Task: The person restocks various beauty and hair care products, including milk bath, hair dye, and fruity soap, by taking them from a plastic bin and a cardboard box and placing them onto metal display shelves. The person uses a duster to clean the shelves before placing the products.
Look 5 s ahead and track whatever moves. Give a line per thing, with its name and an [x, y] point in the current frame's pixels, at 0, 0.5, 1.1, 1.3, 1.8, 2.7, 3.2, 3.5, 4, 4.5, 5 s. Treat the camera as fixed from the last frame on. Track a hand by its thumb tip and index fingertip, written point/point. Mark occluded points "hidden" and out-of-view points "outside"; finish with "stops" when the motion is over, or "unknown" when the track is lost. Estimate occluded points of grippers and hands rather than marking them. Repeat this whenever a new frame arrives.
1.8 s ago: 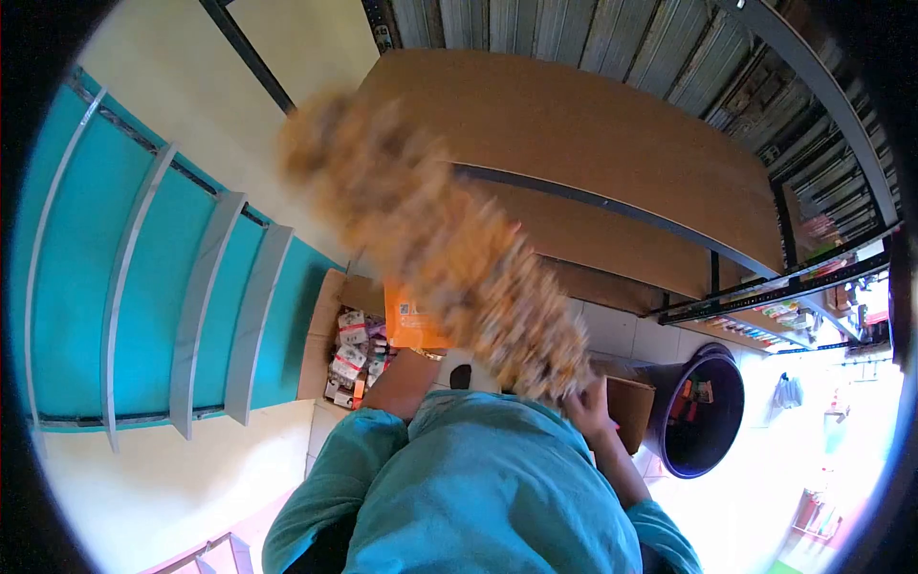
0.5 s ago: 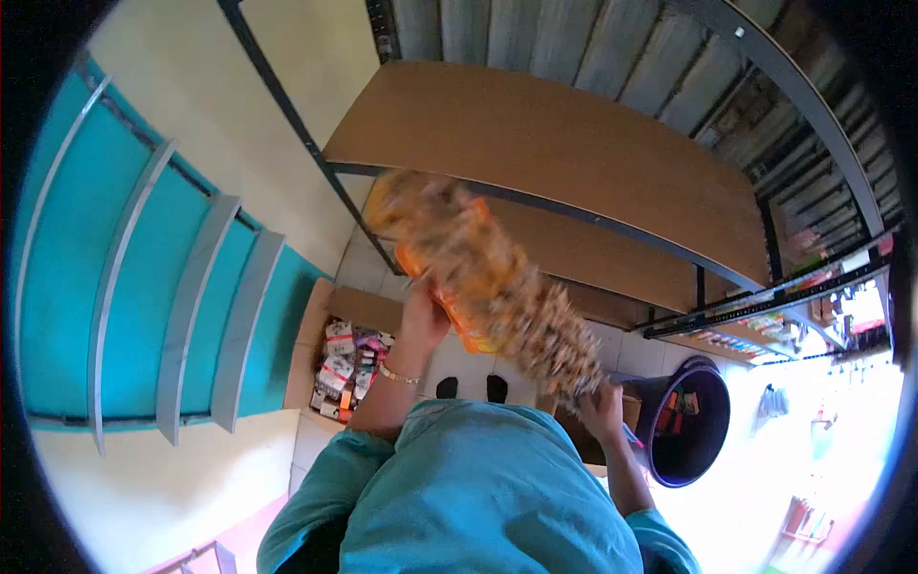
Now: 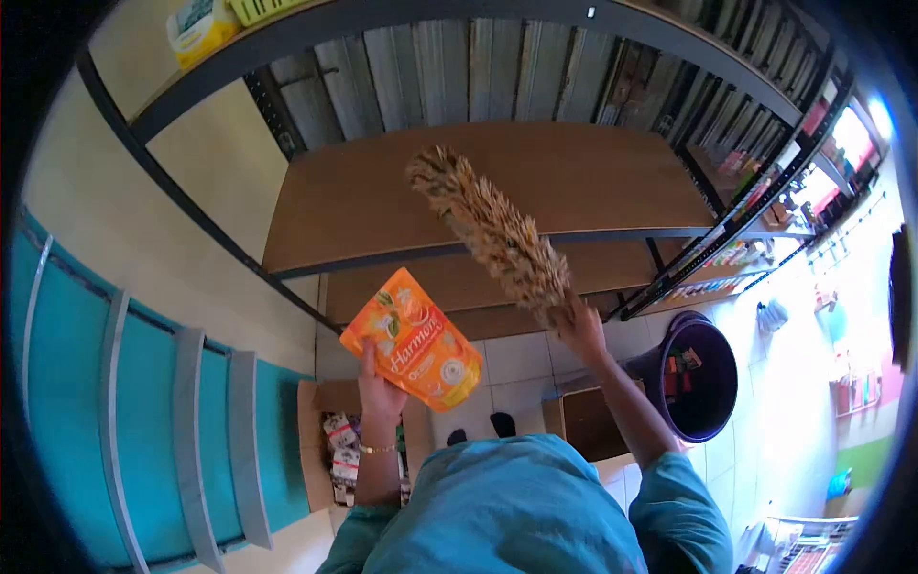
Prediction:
brown feather duster: [499, 241] [480, 178] stops
orange Harmony soap pouch: [413, 342] [421, 335] [530, 308] [597, 253] hidden hidden hidden hidden hidden hidden hidden
left hand: [366, 343]/[389, 324] [367, 328]/[397, 312] [501, 291]/[520, 284] [629, 264]/[599, 187] [655, 228]/[606, 162] unknown
right hand: [558, 313]/[561, 293] [474, 297]/[467, 292] [514, 355]/[534, 296] [619, 287]/[632, 242] unknown

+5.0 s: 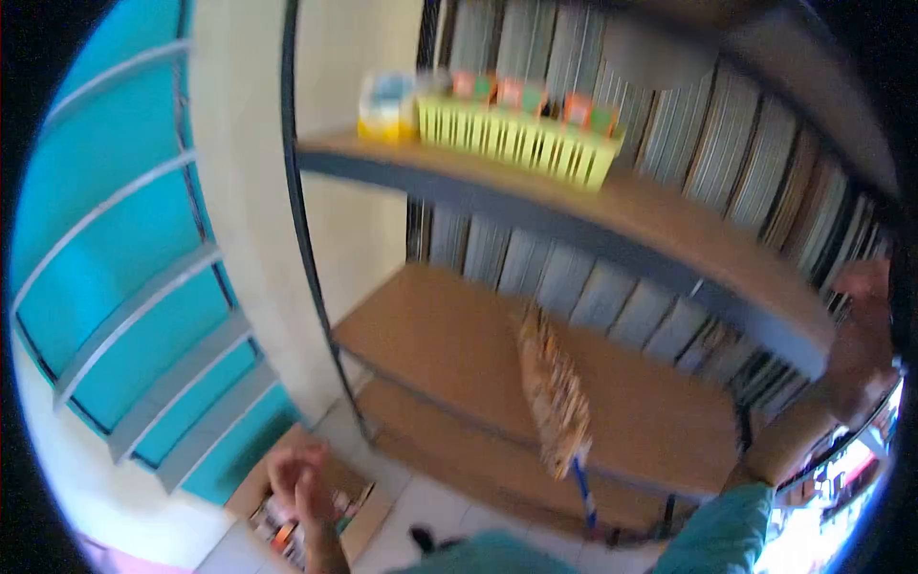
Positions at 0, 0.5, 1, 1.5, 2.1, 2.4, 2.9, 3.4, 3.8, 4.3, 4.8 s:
brown feather duster: [555, 399] [555, 399] [555, 412] outside outside outside outside outside outside outside outside
left hand: [303, 473]/[290, 451] [340, 408]/[344, 397] [381, 495]/[390, 489] [455, 571]/[474, 560] [487, 558]/[487, 548] [453, 531]/[463, 531] [362, 553]/[367, 552] outside outside outside outside
right hand: [867, 365]/[882, 301] [567, 463]/[586, 436] [559, 495]/[574, 480] outside outside outside outside outside outside outside outside

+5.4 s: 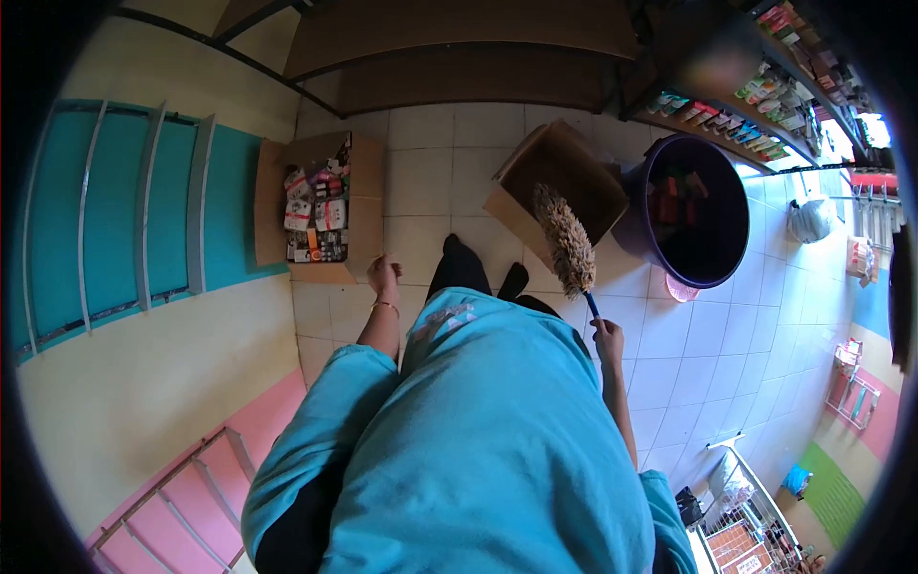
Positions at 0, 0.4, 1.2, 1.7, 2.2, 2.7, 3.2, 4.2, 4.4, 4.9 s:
brown feather duster: [567, 244] [562, 252] [528, 196] [379, 236] [297, 221] [299, 199] [317, 186] [374, 211] [372, 200] [363, 187]
left hand: [386, 253]/[390, 255] [397, 253]/[409, 262] [431, 250]/[438, 249] [319, 216]/[337, 206] [239, 218]/[258, 203] [243, 183]/[252, 173] [220, 175]/[224, 174] [327, 232]/[327, 232] [323, 236]/[324, 237] [332, 246]/[331, 246]
right hand: [598, 317]/[591, 325] [596, 320]/[592, 328] [578, 337]/[571, 322] [481, 287]/[480, 274] [378, 243]/[388, 239] [344, 224]/[358, 216] [371, 230]/[374, 210] [402, 240]/[414, 221] [399, 226]/[410, 206] [382, 209]/[392, 206]

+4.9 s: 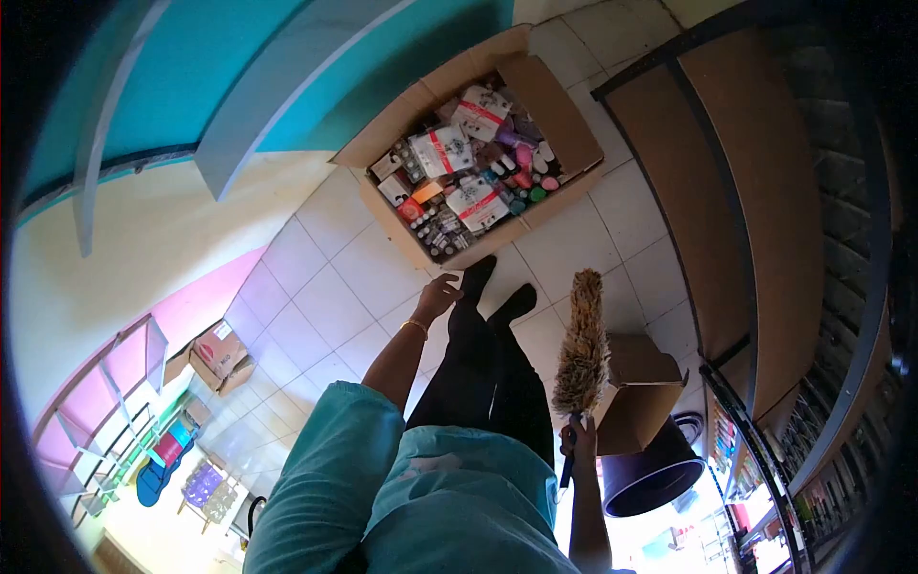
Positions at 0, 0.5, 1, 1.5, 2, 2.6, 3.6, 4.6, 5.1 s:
brown feather duster: [581, 352] [570, 303] [570, 304] [564, 318] [537, 316] [628, 265] [613, 221] stops
white pack with red stripe: [478, 204] [478, 204] [469, 211] [469, 247] [452, 224] [465, 207] hidden hidden hidden
left hand: [463, 294]/[456, 279] [473, 231]/[454, 225] [469, 226]/[457, 221] [469, 255]/[460, 239] [449, 231]/[446, 223] [454, 212]/[442, 193] [595, 142]/[604, 119] [589, 183]/[608, 166] [586, 175]/[596, 165]
right hand: [573, 418]/[578, 414] [540, 379]/[553, 371] [542, 380]/[553, 371] [540, 404]/[538, 407] [524, 404]/[525, 404] [602, 313]/[603, 313] [629, 376]/[638, 383] [602, 376]/[601, 376] [597, 373]/[606, 373]

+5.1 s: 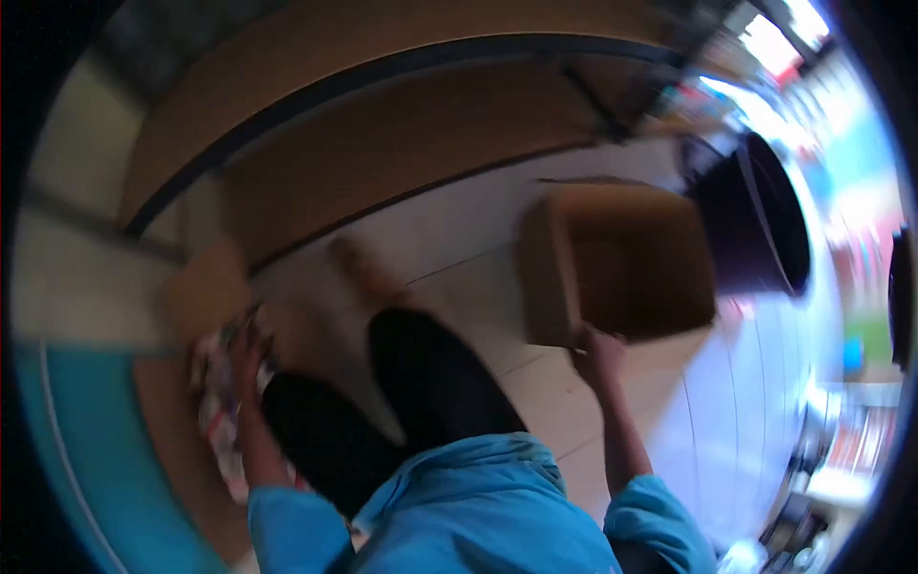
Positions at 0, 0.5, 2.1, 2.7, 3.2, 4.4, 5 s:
brown feather duster: [367, 276] [367, 276] [278, 499] [794, 308] [824, 251] [773, 191] [758, 186]
empty cardboard box: [620, 267] [602, 282] [627, 257] stops
left hand: [259, 339]/[253, 322] [256, 445]/[238, 433] unknown
right hand: [573, 347]/[578, 327] [551, 332]/[545, 300] [814, 544]/[805, 524] unknown

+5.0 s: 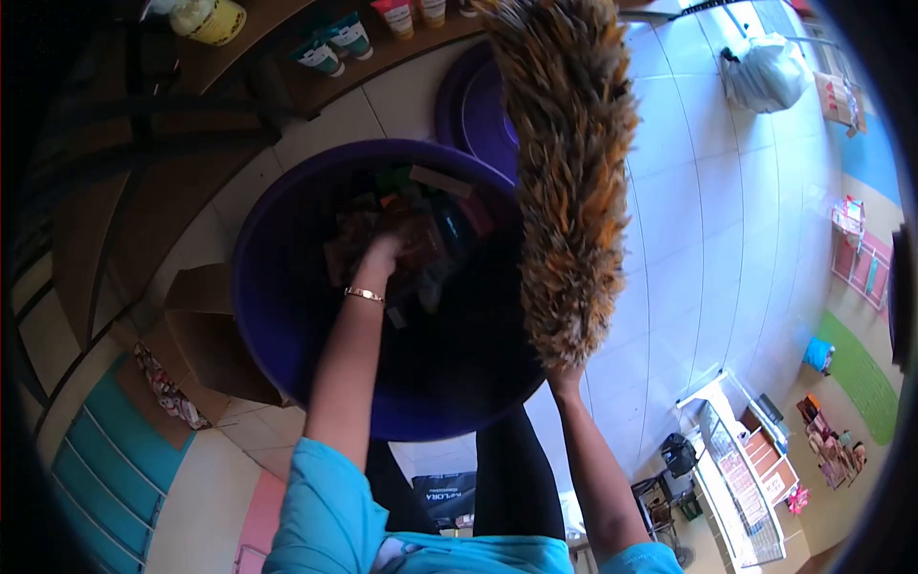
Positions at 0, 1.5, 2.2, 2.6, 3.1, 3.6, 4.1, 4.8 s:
brown feather duster: [568, 179] [552, 191] [560, 185] [559, 192] [563, 212] [561, 193] [646, 220] [676, 264]
pink hair dye box: [440, 181] [333, 346] [385, 349] [378, 352] [414, 349] [422, 342] hidden hidden
pink hair dye box: [337, 261] [337, 261] [337, 261] [337, 261] [337, 261] [337, 261] [335, 257] [386, 281]
left hand: [428, 213]/[428, 205] [306, 345]/[314, 328] [377, 343]/[380, 335] [379, 363]/[369, 350] [408, 362]/[404, 344] [412, 346]/[413, 331] [354, 283]/[323, 272] [377, 288]/[363, 271]
right hand: [540, 339]/[569, 313] [533, 330]/[580, 304] [546, 327]/[576, 299] [550, 329]/[574, 308] [546, 328]/[575, 302] [545, 326]/[585, 303] [563, 339]/[591, 322] [589, 349]/[590, 333]

